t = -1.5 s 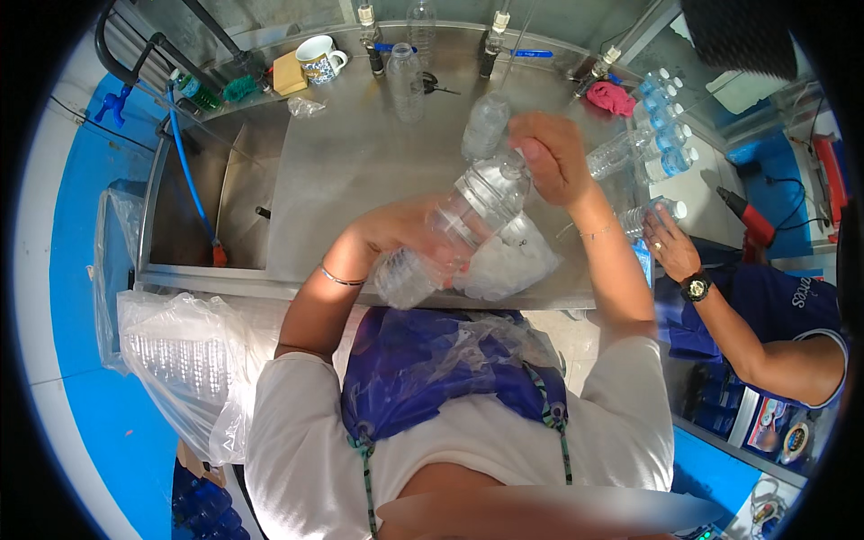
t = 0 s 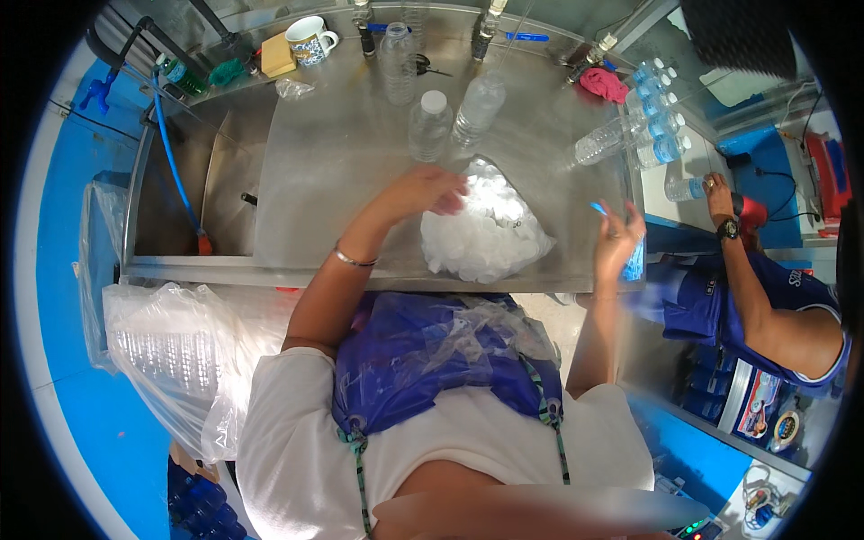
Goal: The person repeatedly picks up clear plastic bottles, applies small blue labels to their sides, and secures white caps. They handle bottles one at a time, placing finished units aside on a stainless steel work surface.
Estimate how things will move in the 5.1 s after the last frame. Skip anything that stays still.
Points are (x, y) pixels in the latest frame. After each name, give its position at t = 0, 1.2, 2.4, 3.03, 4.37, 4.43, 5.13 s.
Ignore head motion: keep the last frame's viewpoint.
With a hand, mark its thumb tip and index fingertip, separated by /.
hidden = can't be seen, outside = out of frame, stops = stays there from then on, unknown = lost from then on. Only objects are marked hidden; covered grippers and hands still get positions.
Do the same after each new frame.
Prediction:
clear plastic bottle: (429, 130) (429, 130) (429, 130) (428, 128) (679, 182) stops
small blue label: (601, 211) (415, 98) (420, 94) (424, 134) (687, 181) stops
left hand: (462, 178)/(463, 198) (454, 134)/(416, 70) (447, 123)/(422, 79) (439, 154)/(422, 119) (482, 132)/(446, 93) (482, 135)/(449, 95) (482, 142)/(457, 100)
right hand: (602, 218)/(601, 204) (451, 107)/(451, 98) (450, 104)/(444, 94) (424, 122)/(433, 106) (502, 221)/(500, 212) (488, 230)/(489, 220) (486, 235)/(488, 230)

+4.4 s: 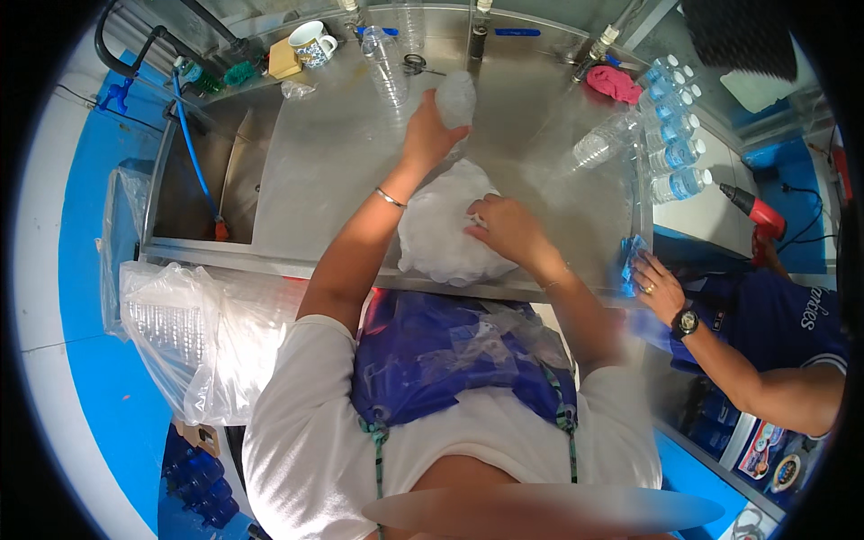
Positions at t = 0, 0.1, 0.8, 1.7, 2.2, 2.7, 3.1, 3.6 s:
clear plastic bottle: (456, 103) (456, 102) (451, 102) (421, 146) (421, 146) (421, 146) (421, 146) (404, 124)
clear plastic bottle: (385, 73) (385, 73) (385, 73) (385, 73) (380, 60) (452, 90) (463, 92) (473, 77)
white bottle cap: hidden hidden hidden (516, 190) (463, 118) (494, 122) (461, 113) (422, 103)
left hand: (470, 127)/(433, 88) (470, 129)/(436, 90) (468, 137)/(445, 95) (407, 149)/(399, 105) (402, 71)/(368, 51) (453, 115)/(441, 74) (431, 130)/(428, 90) (434, 147)/(407, 116)
right hand: (484, 218)/(484, 208) (471, 226)/(473, 216) (471, 232)/(474, 227) (506, 197)/(509, 192) (461, 112)/(452, 108) (491, 125)/(480, 109) (418, 145)/(408, 117) (455, 83)/(481, 51)

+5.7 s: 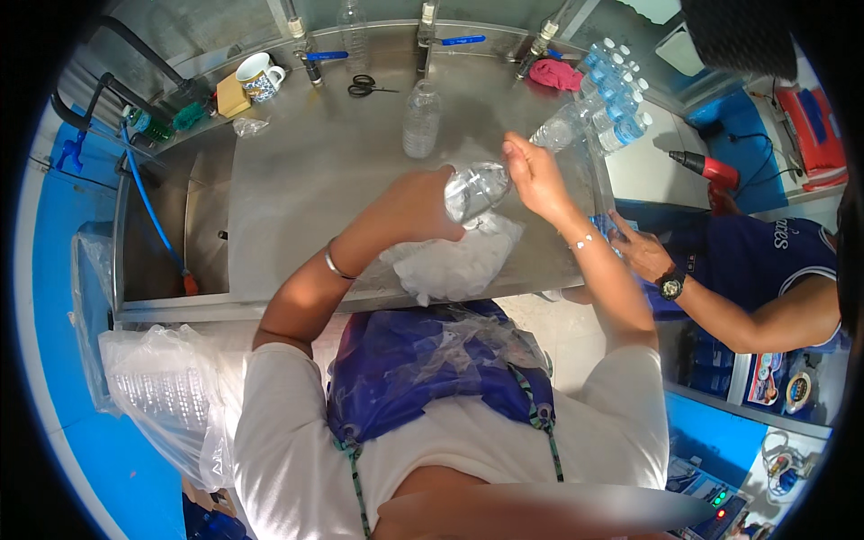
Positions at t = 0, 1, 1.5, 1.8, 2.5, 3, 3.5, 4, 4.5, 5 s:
clear plastic bottle: (475, 192) (634, 165) (622, 170) stops
clear plastic bottle: hidden hidden hidden hidden hidden (455, 137) (487, 94) (487, 81) stops
clear plastic bottle: hidden hidden hidden hidden hidden (122, 275) (335, 120) (344, 105) (373, 92) (373, 92)
clear plastic bottle: hidden hidden hidden hidden hidden (182, 283) (382, 144) (515, 128) (498, 95) (466, 126)
large plastic bag of empty bottles: (171, 398) (171, 398) (202, 414) (202, 401) (200, 384) (191, 398) (191, 398) (191, 398) (191, 398) (193, 411)
left hand: (457, 237)/(458, 189) (417, 195)/(418, 161) (165, 395)/(162, 386) (198, 377)/(183, 365) (192, 380)/(175, 371) (193, 360)/(161, 307) (384, 194)/(359, 141) (395, 164)/(373, 117) (386, 123)/(392, 95) (152, 305)/(151, 295)
right hand: (500, 152)/(499, 161) (657, 144)/(667, 151) (386, 219)/(370, 212) (189, 371)/(184, 378) (192, 367)/(165, 350) (445, 150)/(444, 100) (492, 74)/(504, 38) (491, 145)/(522, 116) (488, 99)/(530, 77) (221, 312)/(213, 319)

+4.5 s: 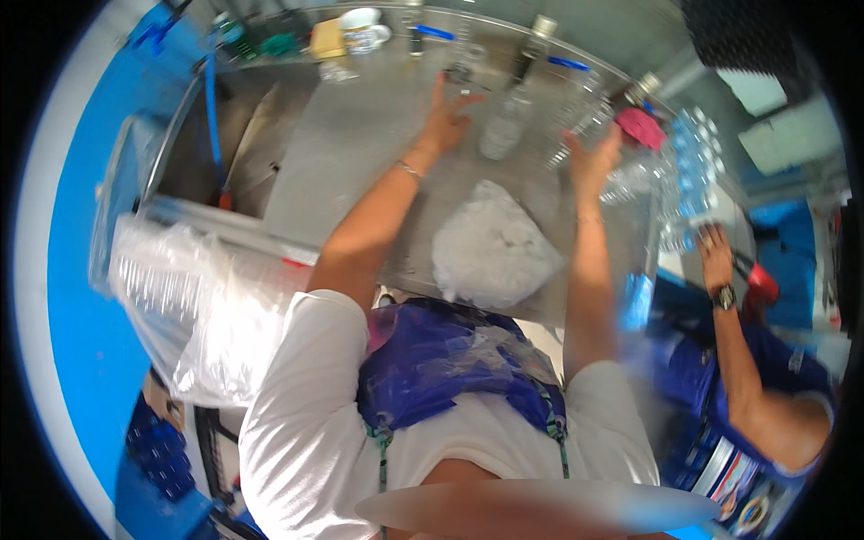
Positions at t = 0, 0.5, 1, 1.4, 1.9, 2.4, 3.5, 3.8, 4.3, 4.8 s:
clear plastic bottle: (583, 132) (546, 150) (546, 150) (546, 150) (571, 143) (589, 137) stops
clear plastic bottle: hidden hidden hidden hidden hidden (187, 169) (393, 136) stops
clear plastic bottle: hidden hidden hidden hidden hidden (236, 208) (428, 190) (428, 190) (447, 180) (436, 171)
large plastic bag of empty bottles: (200, 310) (187, 319) (210, 300) (192, 310) (174, 288) stops
left hand: (468, 121)/(483, 96) (181, 209)/(183, 199) (236, 297)/(217, 279) (234, 294)/(221, 277) (224, 301)/(226, 296) (242, 258)/(206, 220) (459, 259)/(449, 226) (461, 248)/(453, 225) (465, 188)/(473, 167) (446, 175)/(456, 153)
right hand: (573, 132)/(618, 125) (247, 241)/(237, 244) (239, 323)/(232, 307) (222, 290)/(184, 278) (535, 162)/(574, 155) (556, 161)/(592, 157) (518, 254)/(518, 241) (522, 255)/(522, 245) (525, 258)/(529, 253) (531, 247)/(534, 239)

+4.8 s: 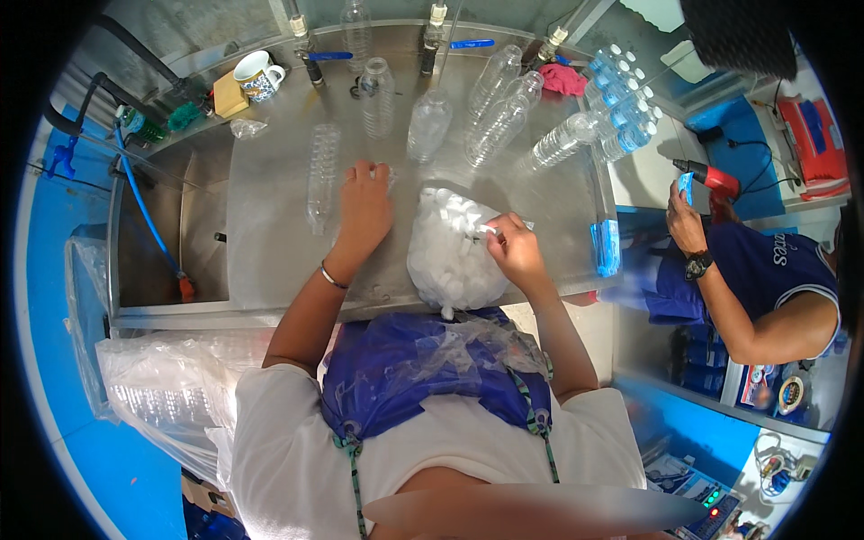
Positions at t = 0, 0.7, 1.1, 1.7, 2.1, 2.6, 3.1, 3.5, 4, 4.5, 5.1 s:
clear plastic bottle: (566, 140) (566, 140) (566, 140) (566, 140) (566, 140) (574, 134) (571, 136) (572, 140) (571, 162) (547, 186) (547, 186)
clear plastic bottle: (504, 120) (504, 120) (504, 120) (504, 120) (504, 120) (504, 120) (504, 120) (504, 120) (504, 120) (504, 120) (569, 139)
white bottle cap: (495, 235) (522, 240) (521, 239) (519, 217) (491, 222) (550, 195) hidden hidden hidden (592, 147) (574, 169)
plastic bag of white caps: (459, 250) (459, 250) (459, 250) (465, 254) (459, 251) (479, 254) stops
left hand: (386, 194)/(388, 170) (475, 160)/(481, 136) (526, 171)/(528, 148) (456, 226)/(463, 205) (427, 228)/(432, 206) (556, 168)/(544, 118) (563, 168)/(548, 133) (567, 166)/(552, 132) (564, 189)/(555, 151) (533, 156)/(534, 132) (587, 132)/(595, 95)
right hand: (490, 235)/(490, 225) (525, 240)/(520, 229) (520, 237)/(516, 229) (520, 211)/(511, 204) (488, 217)/(482, 211) (549, 192)/(544, 182) (563, 153)/(559, 147) (560, 129)/(553, 125) (568, 131)/(559, 122) (592, 155)/(587, 137) (575, 144)/(603, 120)

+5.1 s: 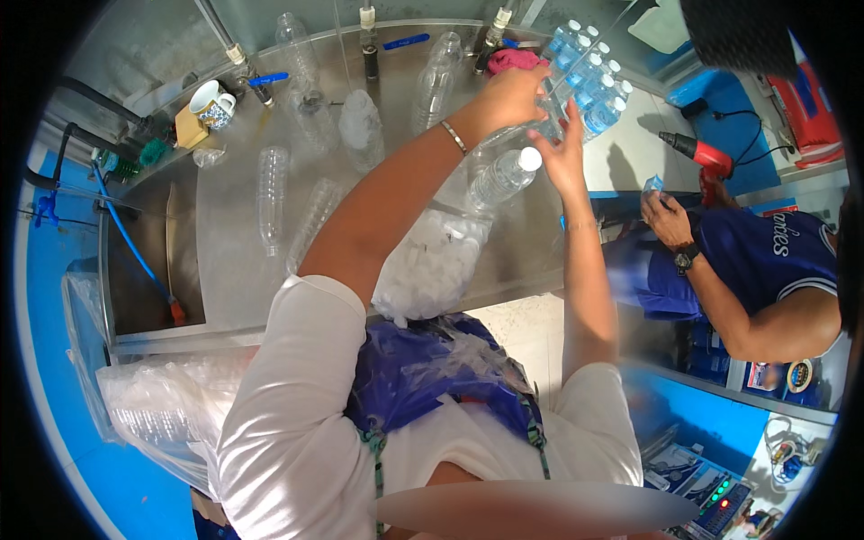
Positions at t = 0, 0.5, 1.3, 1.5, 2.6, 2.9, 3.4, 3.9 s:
clear plastic bottle: (504, 180) (510, 172) (455, 129) stops
clear plastic bottle: (360, 128) (360, 128) (360, 128) (365, 126) (367, 140) (368, 179) stops
clear plastic bottle: (312, 117) (312, 117) (312, 117) (312, 117) (312, 117) (312, 117) (310, 110) (367, 117)
clear plastic bottle: (520, 127) (529, 114) (533, 147) (544, 154) (509, 127) stops
white bottle cap: (531, 159) (530, 160) (474, 100) stops
white bottle cap: hidden hidden hidden hidden hidden (433, 206) (371, 136) (404, 140)
plastic bag of white caps: (431, 265) (431, 265) (431, 265) (431, 265) (409, 260) (415, 264) stops
left hand: (542, 117)/(547, 75) (505, 202)/(503, 158) (375, 147)/(333, 116) (385, 146)/(343, 113) (383, 163)/(345, 130) (381, 201)/(345, 163) (322, 135)/(288, 104) (376, 142)/(356, 99)
right hand: (528, 132)/(558, 102) (528, 102)/(565, 83) (529, 126)/(503, 139) (537, 124)/(513, 133) (418, 264)/(417, 248) (427, 211)/(426, 203) (370, 133)/(361, 131) (413, 147)/(396, 131)

